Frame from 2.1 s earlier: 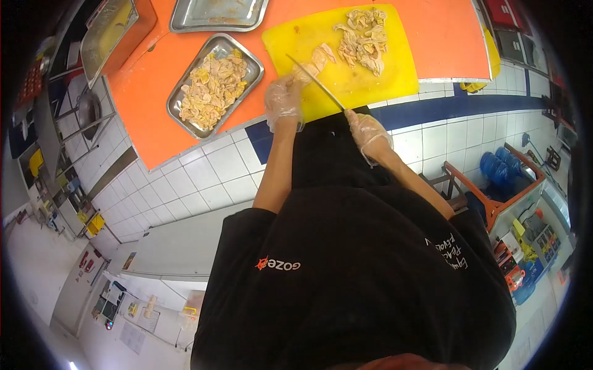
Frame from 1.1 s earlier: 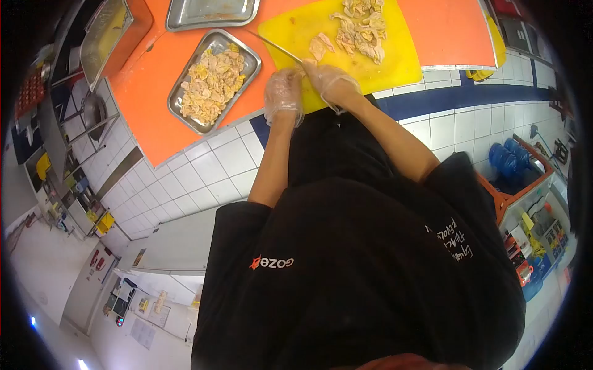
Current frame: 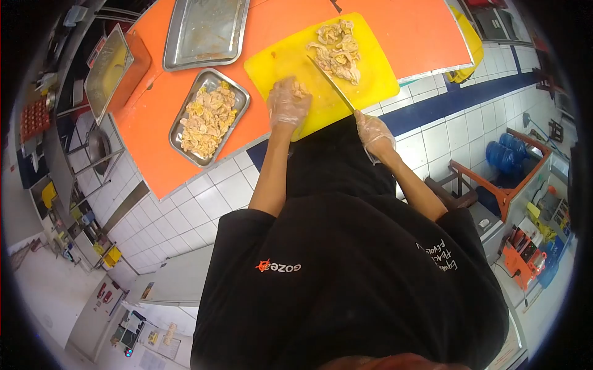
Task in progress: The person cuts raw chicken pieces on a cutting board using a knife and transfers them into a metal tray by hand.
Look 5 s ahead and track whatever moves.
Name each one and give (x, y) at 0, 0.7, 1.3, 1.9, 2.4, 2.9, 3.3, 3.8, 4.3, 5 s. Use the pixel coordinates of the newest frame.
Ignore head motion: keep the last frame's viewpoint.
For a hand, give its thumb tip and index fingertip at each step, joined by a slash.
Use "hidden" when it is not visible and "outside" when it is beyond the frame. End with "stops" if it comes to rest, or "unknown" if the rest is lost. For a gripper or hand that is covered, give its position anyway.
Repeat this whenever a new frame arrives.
chef's knife with yellow handle: (340, 93) (342, 97) (341, 99) (358, 89) (362, 85) (339, 98) (339, 96) (311, 87) (329, 102) (304, 82)
pink raw chicken piece: (298, 90) (310, 93) (214, 105) (211, 104) hidden hidden hidden hidden hidden hidden
pale raw chicken strip: hidden hidden hidden (326, 49) (305, 36) (305, 93) (312, 90) stops
left hand: (302, 89)/(293, 78) (311, 98)/(305, 80) (212, 105)/(210, 100) (320, 56)/(323, 46) (315, 39)/(306, 48) (293, 96)/(289, 94) (306, 94)/(305, 91) (309, 94)/(305, 92) (308, 92)/(304, 94) (314, 95)/(309, 97)
right hand: (358, 116)/(361, 118) (357, 117)/(360, 136) (358, 116)/(359, 132) (370, 110)/(368, 128) (376, 108)/(369, 130) (358, 116)/(359, 137) (356, 118)/(360, 133) (333, 118)/(330, 105) (347, 131)/(340, 117) (317, 93)/(323, 106)

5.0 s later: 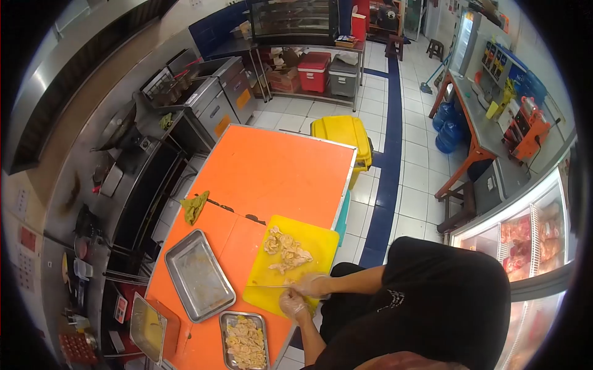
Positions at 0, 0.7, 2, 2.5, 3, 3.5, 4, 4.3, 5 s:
chef's knife with yellow handle: (281, 287) (279, 286) (305, 286) (298, 285) (297, 285) (303, 291) (298, 289) (301, 286) (303, 284)
pale raw chicken strip: (288, 286) (290, 285) (288, 291) (281, 294) (281, 292) (281, 298) (280, 296) stops
left hand: (292, 289)/(291, 292) (294, 289)/(294, 292) (288, 295)/(285, 296) (281, 295)/(281, 300) (283, 291)/(277, 290) (278, 302)/(274, 302) (280, 299)/(278, 298) (281, 298)/(278, 298) (281, 292)/(280, 292)
right hand: (292, 288)/(305, 290) (295, 290)/(301, 287) (318, 286)/(328, 289) (316, 288)/(327, 285) (314, 288)/(322, 284) (321, 291)/(323, 287) (317, 293)/(320, 288) (319, 288)/(323, 284) (321, 286)/(327, 283)

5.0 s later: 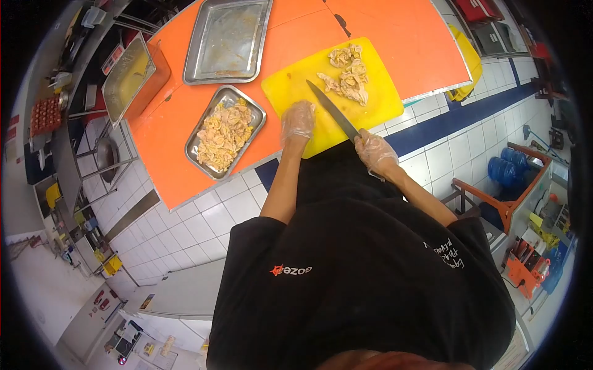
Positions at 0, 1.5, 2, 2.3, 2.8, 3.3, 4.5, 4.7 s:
chef's knife with yellow handle: (342, 119) (333, 122) (336, 121) (335, 119) (309, 101) (312, 102) (319, 103) (331, 104)
pale raw chicken strip: (311, 107) (307, 108) (308, 107) (307, 110) (308, 107) (308, 109) (305, 111) (297, 117)
left hand: (312, 107)/(308, 106) (308, 114)/(305, 110) (308, 110)/(306, 106) (309, 112)/(307, 112) (312, 112)/(308, 112) (312, 109)/(310, 113) (309, 112)/(306, 115) (294, 114)/(296, 112)
right hand: (358, 139)/(362, 140) (351, 143)/(356, 139) (354, 139)/(361, 139) (354, 136)/(362, 136) (327, 113)/(333, 110) (335, 111)/(337, 107) (343, 112)/(346, 107) (351, 110)/(356, 105)

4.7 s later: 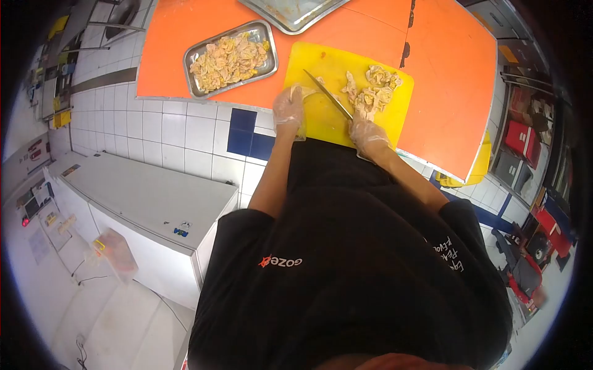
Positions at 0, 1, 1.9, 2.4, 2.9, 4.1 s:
chef's knife with yellow handle: (338, 105) (341, 106) (348, 95) (359, 94) (351, 102) (347, 114)
pale raw chicken strip: (301, 92) (302, 99) (290, 102) (320, 89) (319, 86) (323, 91)
left hand: (301, 88)/(304, 88) (294, 98)/(293, 100) (279, 94)/(281, 93) (314, 92)/(308, 88) (312, 89)/(305, 86) (311, 94)/(306, 95)
right hand: (351, 122)/(358, 121) (354, 125)/(361, 125) (362, 117)/(368, 117) (371, 117)/(375, 116) (363, 121)/(369, 120) (354, 135)/(356, 134)

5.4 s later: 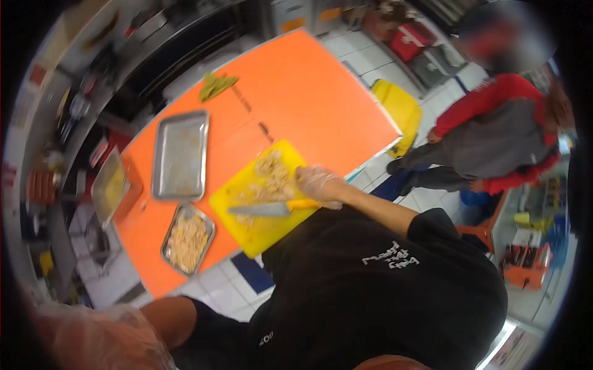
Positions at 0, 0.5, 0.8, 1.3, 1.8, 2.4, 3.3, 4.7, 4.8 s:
chef's knife with yellow handle: (276, 208) (276, 208) (268, 207) (265, 210) (261, 209) (251, 207) (237, 211) (243, 206) (246, 206)
left hand: (187, 296)/(120, 336) (231, 282)/(220, 269) (235, 274)/(227, 249) (233, 294)/(221, 272) (170, 297)/(140, 270) (236, 210)/(234, 210) (244, 214)/(242, 213) (229, 219)/(232, 222) (230, 220)/(232, 222)
right hand: (299, 185)/(300, 179) (291, 185)/(294, 179) (295, 199)/(299, 195) (298, 205)/(294, 198) (289, 211)/(287, 203) (285, 207)/(286, 201) (266, 210)/(269, 205) (273, 210)/(280, 204) (277, 210)/(281, 205)

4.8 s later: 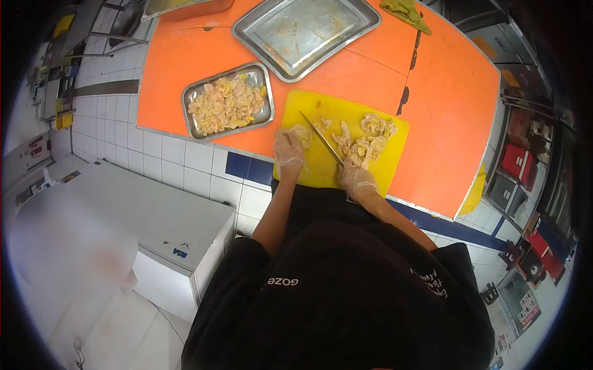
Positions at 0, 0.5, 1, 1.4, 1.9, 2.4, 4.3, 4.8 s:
chef's knife with yellow handle: (331, 148) (334, 149) (342, 140) (332, 154) (328, 154) (326, 153) (323, 130) (314, 138)
left hand: (293, 131)/(291, 133) (299, 131)/(298, 130) (300, 126)/(300, 128) (301, 139)/(296, 136) (301, 141)/(299, 139) (298, 138)/(298, 136) (296, 145)/(289, 147) (299, 147)/(299, 145)
right hand: (342, 169)/(347, 167) (341, 165)/(349, 158) (347, 160)/(353, 150) (345, 172)/(351, 171) (342, 178)/(346, 176) (337, 172)/(340, 168) (332, 153)/(335, 151) (326, 163)/(331, 148)

